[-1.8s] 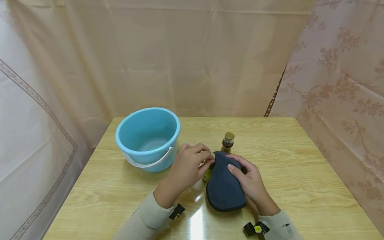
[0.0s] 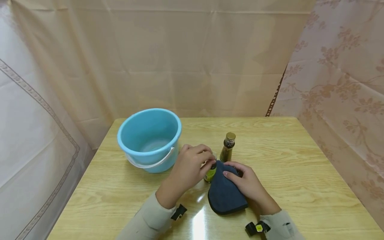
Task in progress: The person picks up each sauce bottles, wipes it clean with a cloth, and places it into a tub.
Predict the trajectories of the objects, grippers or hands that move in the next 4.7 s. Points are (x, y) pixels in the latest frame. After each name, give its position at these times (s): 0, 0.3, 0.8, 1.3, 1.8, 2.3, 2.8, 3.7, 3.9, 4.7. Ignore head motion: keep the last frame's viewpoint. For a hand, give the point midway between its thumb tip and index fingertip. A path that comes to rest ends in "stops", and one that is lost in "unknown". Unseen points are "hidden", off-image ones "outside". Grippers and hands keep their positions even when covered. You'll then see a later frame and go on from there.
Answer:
right hand: (223, 167) (224, 166) (226, 163) (231, 160) (227, 163) (225, 166) (224, 167) (230, 161) (228, 163) (223, 168)

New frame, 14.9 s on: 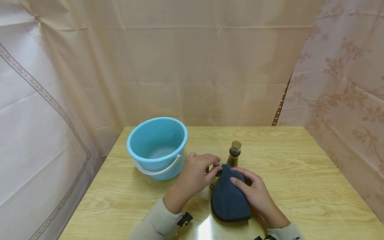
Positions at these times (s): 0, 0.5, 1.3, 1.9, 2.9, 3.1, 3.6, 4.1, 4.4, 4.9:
sauce bottle with green label: (214, 180) (215, 179) (214, 180) (214, 180) (216, 179) (216, 180) (213, 180) (209, 172) (203, 161) (190, 138)
left hand: (222, 167) (222, 168) (221, 167) (221, 168) (221, 168) (221, 169) (219, 168) (214, 158) (208, 147) (190, 122)

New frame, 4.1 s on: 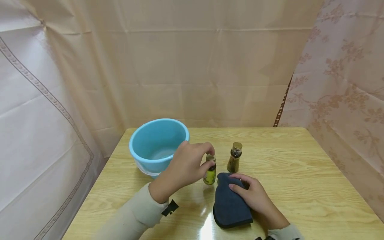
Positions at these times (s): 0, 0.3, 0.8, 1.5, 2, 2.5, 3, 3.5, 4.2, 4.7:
sauce bottle with green label: (210, 173) (204, 161) (192, 139) (167, 123) (158, 131) (154, 139) (156, 144) (157, 147) stops
dark blue folded cloth: (232, 201) (232, 202) (236, 201) (264, 197) (270, 195) stops
left hand: (215, 159) (209, 148) (191, 123) (164, 105) (159, 112) (154, 124) (155, 133) (157, 137) (155, 138) (156, 140)
right hand: (229, 180) (229, 180) (234, 178) (261, 173) (269, 173) stops

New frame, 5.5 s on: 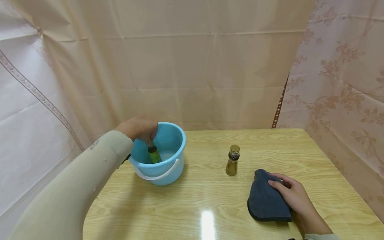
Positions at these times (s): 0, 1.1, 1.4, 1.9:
sauce bottle with green label: (154, 154) (149, 150) stops
left hand: (152, 144) (198, 124) (214, 134) (237, 145)

